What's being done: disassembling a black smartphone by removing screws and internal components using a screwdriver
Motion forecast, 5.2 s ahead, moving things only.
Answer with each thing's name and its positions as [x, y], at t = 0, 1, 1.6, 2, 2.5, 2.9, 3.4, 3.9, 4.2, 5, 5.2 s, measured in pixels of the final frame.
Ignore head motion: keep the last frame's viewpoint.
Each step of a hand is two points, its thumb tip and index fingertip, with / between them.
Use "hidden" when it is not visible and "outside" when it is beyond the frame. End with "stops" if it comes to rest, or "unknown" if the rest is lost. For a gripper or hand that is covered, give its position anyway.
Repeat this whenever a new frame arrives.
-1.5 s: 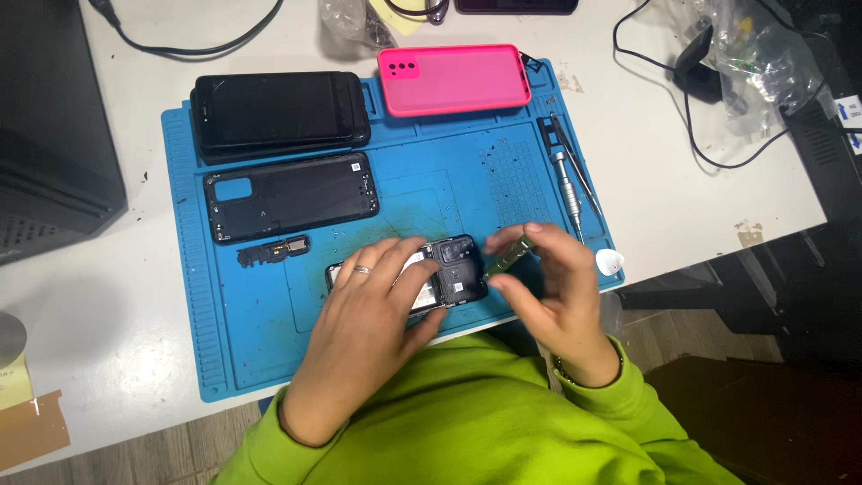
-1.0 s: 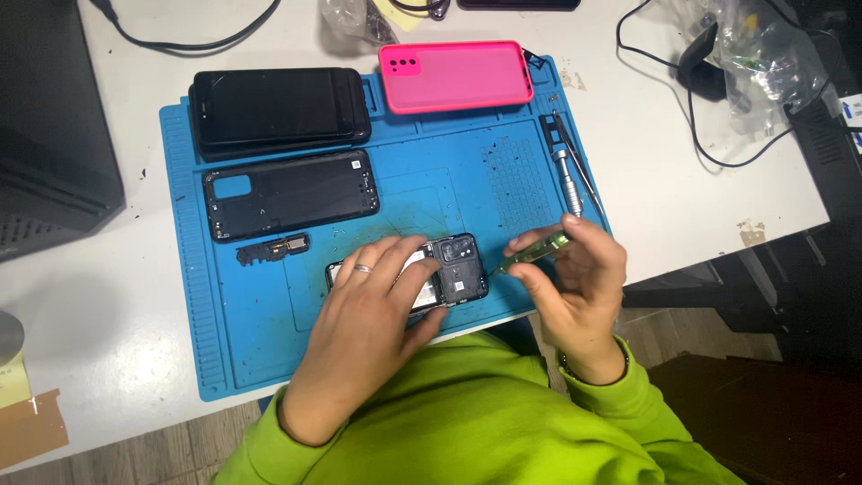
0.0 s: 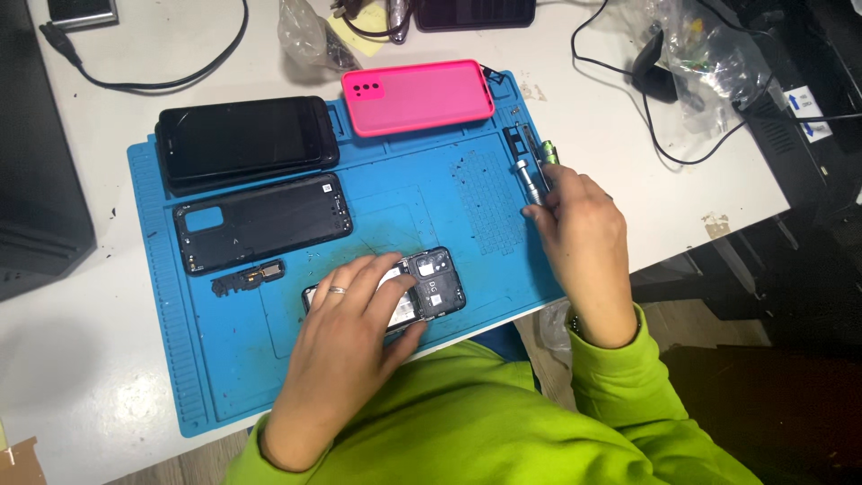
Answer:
silver screwdriver: [532, 191] [512, 272] [495, 265] [473, 270] [474, 264] [466, 263] [470, 266] [471, 269] [473, 265] [480, 257] [486, 253]
right hand: [530, 213]/[546, 173] [498, 282]/[500, 268] [478, 287]/[522, 218] [481, 288]/[501, 241] [481, 284]/[504, 238] [486, 274]/[495, 233] [491, 277]/[503, 241] [466, 301]/[505, 250] [486, 285]/[507, 245] [484, 280]/[518, 234] [487, 277]/[525, 229]

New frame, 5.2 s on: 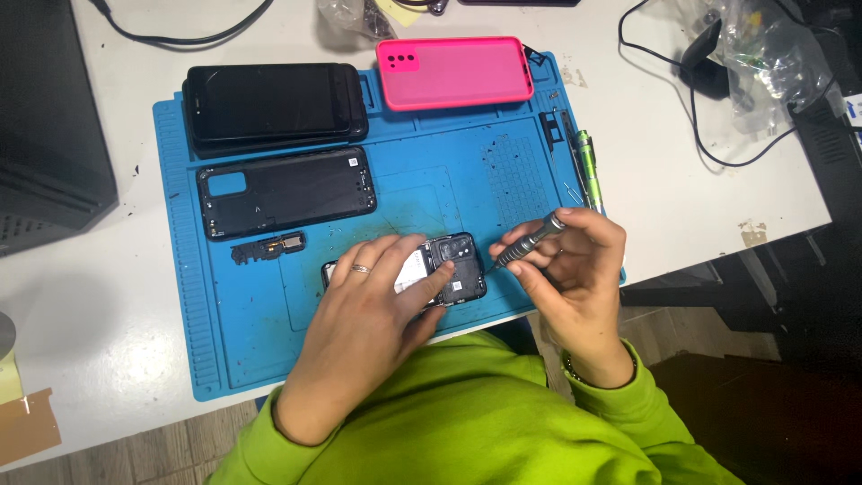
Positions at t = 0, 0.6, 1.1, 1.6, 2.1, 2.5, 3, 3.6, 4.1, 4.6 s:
silver screwdriver: [527, 242] [547, 261] [549, 260] [553, 259] [550, 266] [567, 263] [606, 237] [580, 155] stops
black motherboard cover plate: [459, 267] [459, 267] [459, 267] [459, 267] [465, 269] [463, 266] [459, 238] [473, 170] stops
left hand: [442, 307]/[449, 266] [440, 308]/[450, 265] [441, 307]/[451, 265] [449, 313]/[450, 267] [470, 298]/[473, 227] [474, 296]/[467, 224] [477, 261]/[467, 227] [473, 134]/[482, 153] stops
right hand: [515, 268]/[561, 220] [520, 281]/[567, 244] [529, 277]/[556, 251] [535, 276]/[564, 249] [522, 285]/[555, 254] [546, 276]/[586, 239] [583, 244]/[649, 192] [570, 158]/[606, 124] stops

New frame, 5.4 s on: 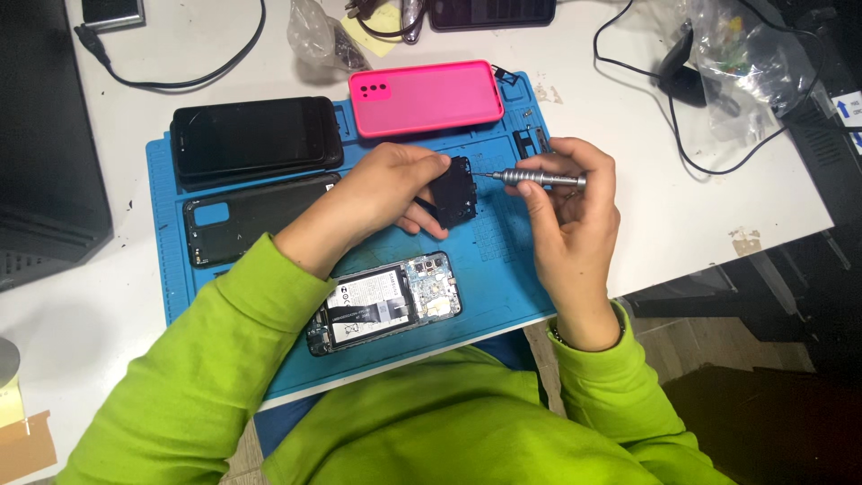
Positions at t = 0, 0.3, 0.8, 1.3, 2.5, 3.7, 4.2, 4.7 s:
silver screwdriver: [536, 178] [537, 178] [539, 180] [537, 179] [533, 186] [528, 194] [528, 210] [534, 202]
black motherboard cover plate: [454, 193] [457, 193] [459, 196] [459, 196] [459, 201] [463, 200] [473, 209] [480, 200]
left hand: [446, 160]/[460, 182] [449, 159]/[463, 180] [449, 167]/[463, 186] [446, 165]/[460, 182] [451, 171]/[463, 185] [453, 169]/[467, 183] [454, 156]/[472, 187] [465, 225]/[448, 113]
right hand: [525, 179]/[556, 145] [526, 181]/[558, 145] [531, 181]/[560, 145] [529, 179]/[559, 145] [520, 191]/[574, 139] [526, 195]/[503, 188] [502, 207]/[499, 214] [510, 199]/[515, 209]

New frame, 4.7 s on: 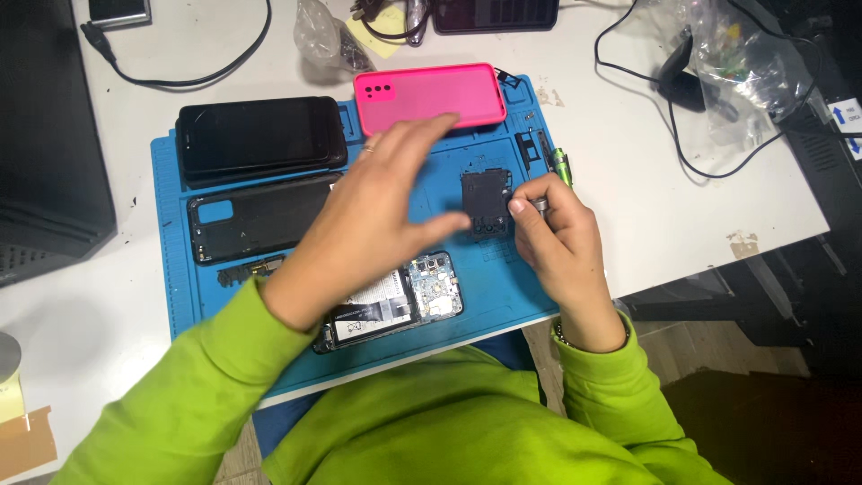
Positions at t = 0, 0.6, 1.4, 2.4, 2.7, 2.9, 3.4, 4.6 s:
silver screwdriver: [539, 205] [558, 209] [547, 188] [549, 218] [548, 214] [549, 214] [547, 214] [541, 217]
black motherboard cover plate: [486, 202] [404, 149] [394, 191] stops
left hand: [471, 227]/[456, 117] [416, 193]/[393, 91] [398, 234]/[391, 158] [384, 346]/[369, 278] [286, 355]/[324, 309] [269, 350]/[299, 325] [260, 382]/[257, 402] [239, 391]/[280, 417]
right hand: [516, 202]/[520, 212] [565, 201]/[543, 152] [532, 200]/[568, 137] [530, 226]/[607, 170] [533, 224]/[606, 167] [532, 222]/[603, 167] [531, 225]/[597, 165] [525, 227]/[592, 169]

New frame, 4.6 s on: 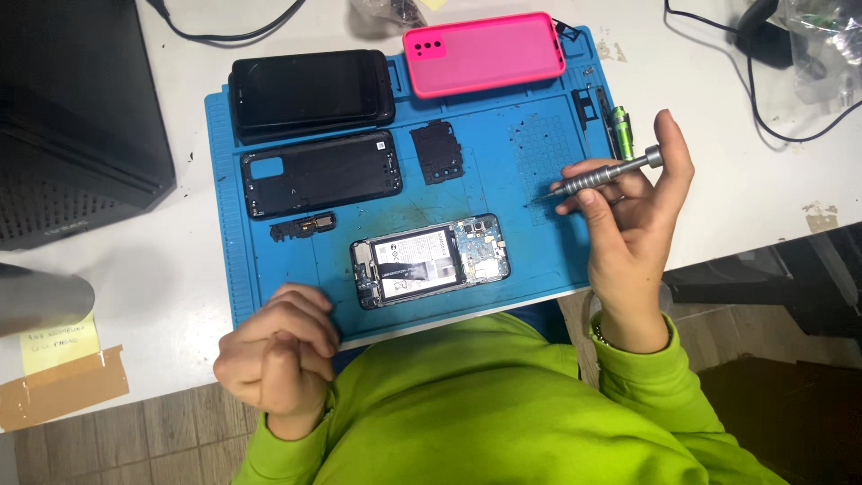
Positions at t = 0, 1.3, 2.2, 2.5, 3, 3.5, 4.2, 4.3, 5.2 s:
silver screwdriver: [603, 175] [604, 178] [602, 177] [605, 178] [601, 178] [601, 177] [601, 177] [602, 177] [421, 163]
narrow black speaker module: [303, 226] [303, 226] [327, 234] [316, 220] [377, 267] [384, 269] stops
left hand: [297, 336]/[334, 363] [427, 297]/[415, 222] [326, 248]/[317, 236] [312, 243]/[312, 191] [374, 272]/[372, 234] [374, 271]/[378, 239] [396, 292]/[378, 237] [396, 292]/[377, 237] [400, 306]/[375, 275]
right hand: [585, 187]/[668, 121] [586, 188]/[670, 119] [583, 189]/[664, 119] [586, 189]/[671, 120] [583, 187]/[668, 122] [581, 186]/[667, 122] [581, 185]/[666, 121] [580, 187]/[668, 121] [418, 187]/[429, 88]

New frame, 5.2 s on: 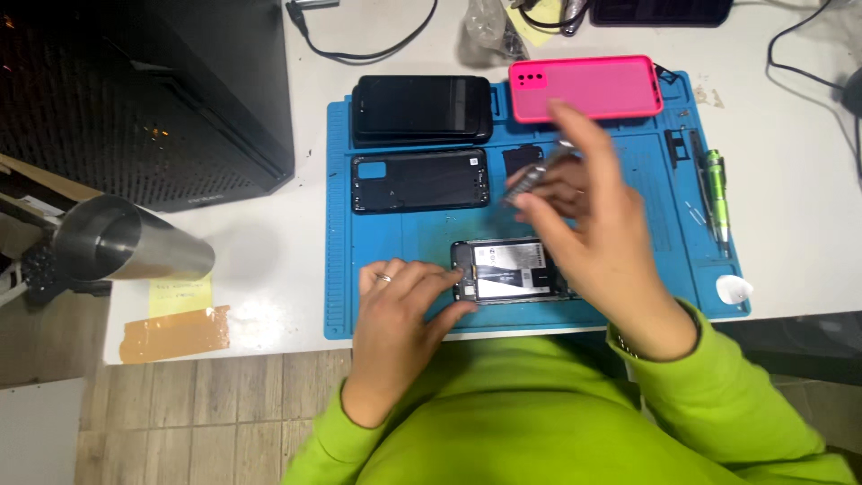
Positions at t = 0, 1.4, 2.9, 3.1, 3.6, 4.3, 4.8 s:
silver screwdriver: [531, 176] [471, 172] [484, 186] [488, 198] [488, 201] [492, 207] [488, 213]
left hand: [478, 308]/[458, 277] [465, 299]/[438, 303] stops
right hand: [522, 198]/[551, 112] [467, 191]/[477, 116] [471, 209]/[488, 127] [473, 224]/[491, 142] [477, 222]/[493, 148] [480, 230]/[497, 153] [473, 238]/[493, 157]

